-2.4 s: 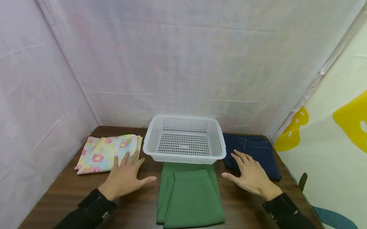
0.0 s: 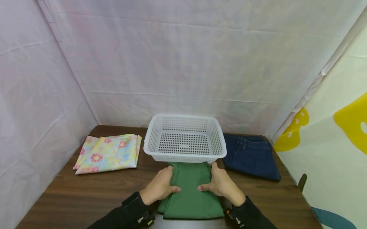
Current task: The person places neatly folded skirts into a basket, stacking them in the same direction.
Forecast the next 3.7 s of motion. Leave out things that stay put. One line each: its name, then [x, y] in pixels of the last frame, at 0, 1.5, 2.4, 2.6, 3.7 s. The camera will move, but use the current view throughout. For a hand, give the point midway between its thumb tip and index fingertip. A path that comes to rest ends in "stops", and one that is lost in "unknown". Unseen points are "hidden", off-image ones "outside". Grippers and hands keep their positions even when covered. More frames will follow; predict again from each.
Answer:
folded green skirt: [190, 191] [193, 187] [189, 148] [188, 144] [185, 135]
left hand: [176, 177] [177, 180] [174, 143] [174, 138] [172, 128]
right hand: [202, 174] [205, 166] [207, 135] [205, 133] [198, 126]

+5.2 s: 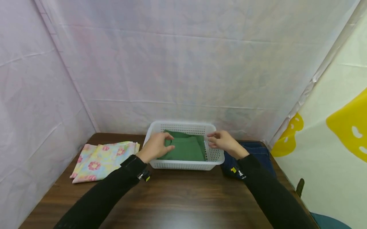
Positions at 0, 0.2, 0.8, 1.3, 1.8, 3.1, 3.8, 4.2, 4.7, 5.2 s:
folded blue denim skirt: [252, 160] [252, 160] [252, 160] [252, 160] [249, 160] [248, 178] [246, 187] [247, 188] [251, 197] [241, 206]
left hand: [174, 143] [174, 147] [179, 158] [187, 164] [198, 171] [228, 189] [230, 201] [230, 204] [232, 217] [223, 228]
right hand: [207, 137] [211, 138] [227, 149] [232, 157] [232, 161] [234, 179] [245, 174] [265, 171] [265, 186] [255, 192]

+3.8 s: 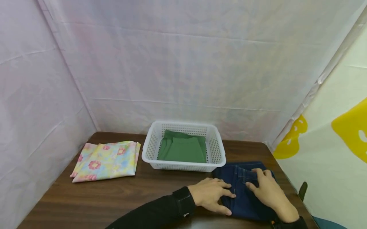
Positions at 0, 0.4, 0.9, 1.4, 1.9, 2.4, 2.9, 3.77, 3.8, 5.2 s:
folded blue denim skirt: [248, 190] [249, 192] [253, 201] [243, 210] [222, 209] [203, 207] [192, 204] stops
left hand: [231, 204] [231, 207] [233, 221] outside [199, 222] [178, 212] [170, 201] [168, 194] [169, 195] [174, 200]
right hand: [247, 176] [267, 174] [267, 189] [257, 195] [237, 196] [220, 192] [210, 190] [208, 194] [207, 194] [208, 189]

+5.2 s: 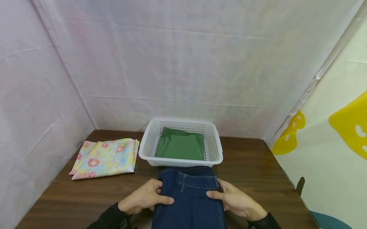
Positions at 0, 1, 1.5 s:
folded blue denim skirt: [189, 200] [191, 181] [188, 153]
left hand: [171, 196] [165, 172] [163, 139]
right hand: [205, 185] [210, 162] [204, 139]

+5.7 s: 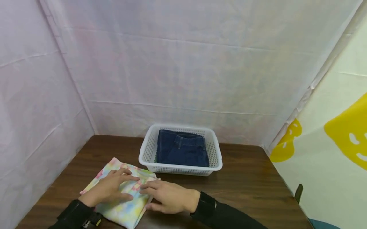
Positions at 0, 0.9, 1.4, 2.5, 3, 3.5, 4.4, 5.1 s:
folded pastel floral skirt: [122, 193] [148, 198] [169, 200] [183, 201] [183, 202] [183, 202] [184, 201] [187, 201]
left hand: [135, 187] [155, 195] [167, 200] [179, 196] [162, 186] [157, 189] [175, 193] [176, 194]
right hand: [143, 198] [165, 196] [182, 195] [196, 190] [210, 186] [211, 191] [193, 192] [194, 193]

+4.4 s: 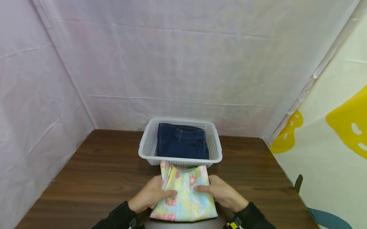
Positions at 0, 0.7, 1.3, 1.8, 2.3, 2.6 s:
folded pastel floral skirt: [184, 193] [187, 194] [189, 193] [189, 190] [190, 178] [189, 170]
left hand: [175, 186] [176, 187] [177, 184] [176, 181] [175, 170] [175, 161]
right hand: [193, 185] [194, 186] [197, 181] [199, 177] [201, 167] [202, 159]

